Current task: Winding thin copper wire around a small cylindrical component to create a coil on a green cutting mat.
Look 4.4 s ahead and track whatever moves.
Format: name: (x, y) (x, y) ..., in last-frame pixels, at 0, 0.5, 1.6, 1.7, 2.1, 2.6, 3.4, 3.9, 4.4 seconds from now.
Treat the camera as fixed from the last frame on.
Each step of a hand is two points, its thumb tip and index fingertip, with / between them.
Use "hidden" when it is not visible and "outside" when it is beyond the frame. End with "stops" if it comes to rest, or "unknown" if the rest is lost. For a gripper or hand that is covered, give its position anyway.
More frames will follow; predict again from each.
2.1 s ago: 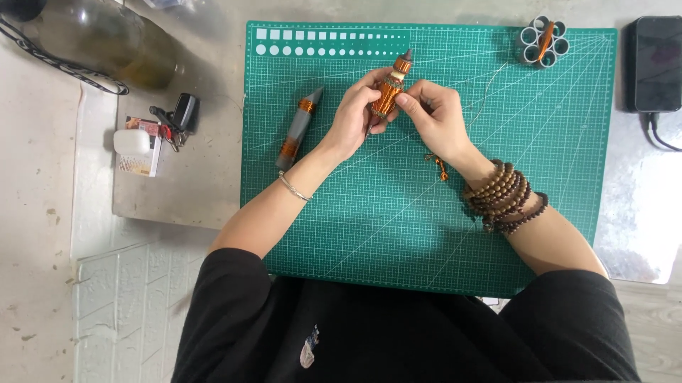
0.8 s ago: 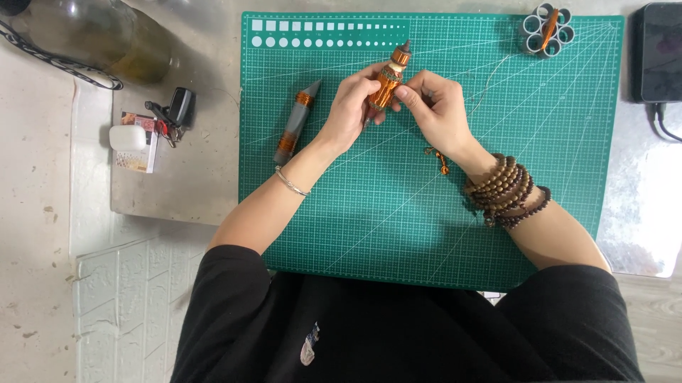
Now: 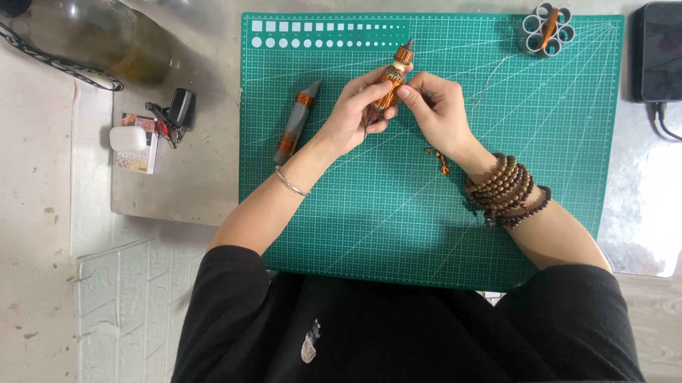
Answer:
gray six-ring copper wire spool: (547, 30) (546, 30) (542, 34) (542, 34) (542, 34) (538, 37) (531, 46) (529, 47) (536, 44)
left hand: (391, 84)/(411, 68) (389, 80)/(404, 65) (379, 69)/(399, 60) (378, 68)/(399, 61) (376, 68)/(397, 62) (387, 90)/(402, 72) (379, 86)/(400, 65) (377, 86)/(402, 69) (392, 84)/(407, 63)

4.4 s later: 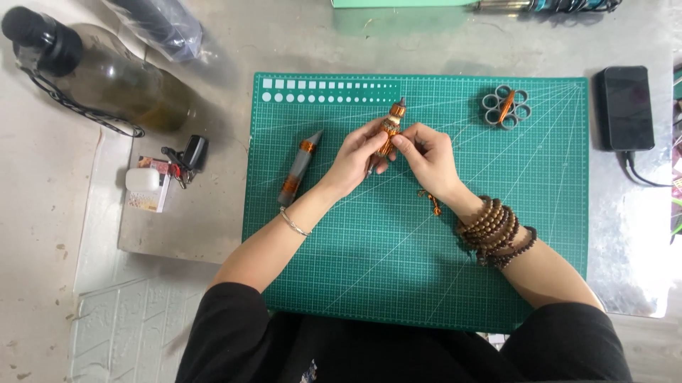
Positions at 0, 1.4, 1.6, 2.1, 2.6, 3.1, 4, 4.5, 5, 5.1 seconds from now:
gray six-ring copper wire spool: (506, 107) (504, 116) (504, 116) (504, 116) (504, 116) (493, 126) (487, 130) (479, 136) (471, 140) (471, 140)

